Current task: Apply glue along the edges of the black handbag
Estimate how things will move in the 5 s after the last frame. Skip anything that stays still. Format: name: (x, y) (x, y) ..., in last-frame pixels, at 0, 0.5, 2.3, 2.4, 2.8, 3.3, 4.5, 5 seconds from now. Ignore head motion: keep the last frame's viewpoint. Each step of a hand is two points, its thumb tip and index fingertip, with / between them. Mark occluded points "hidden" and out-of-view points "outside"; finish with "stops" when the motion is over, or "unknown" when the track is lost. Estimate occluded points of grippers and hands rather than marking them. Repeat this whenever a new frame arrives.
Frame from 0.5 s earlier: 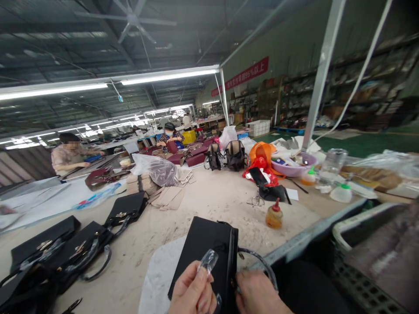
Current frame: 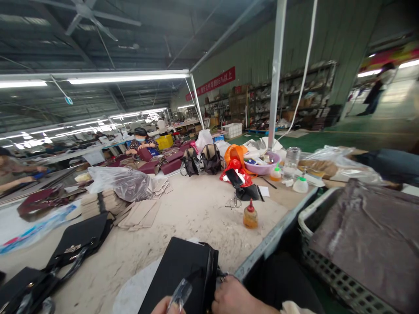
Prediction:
black handbag: (183, 279) (179, 284) (225, 177) (225, 177) hidden hidden hidden hidden
black pen: (270, 183) (270, 183) (270, 183) (262, 184) (268, 179) (267, 181) (264, 176) (259, 178)
black fabric scrap: (249, 193) (249, 193) (249, 193) (249, 193) (251, 191) (231, 195) stops
right hand: (216, 310)/(220, 310) outside/(217, 311) (264, 192)/(266, 189) (260, 192)/(263, 187) (269, 191)/(264, 188) (265, 194)/(265, 191) (261, 180)/(260, 182) (255, 184)/(255, 186)

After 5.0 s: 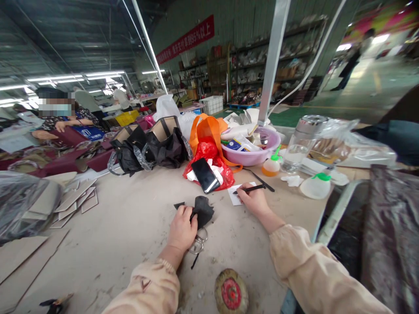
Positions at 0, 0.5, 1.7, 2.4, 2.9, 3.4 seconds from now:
black pen: (249, 189) (248, 189) (255, 187) (256, 187) (269, 187) (264, 193)
right hand: (239, 190)/(239, 192) (237, 191)/(238, 193) (245, 189)/(244, 190) (246, 188)/(245, 190) (257, 180)/(256, 178) (266, 197)/(257, 178)

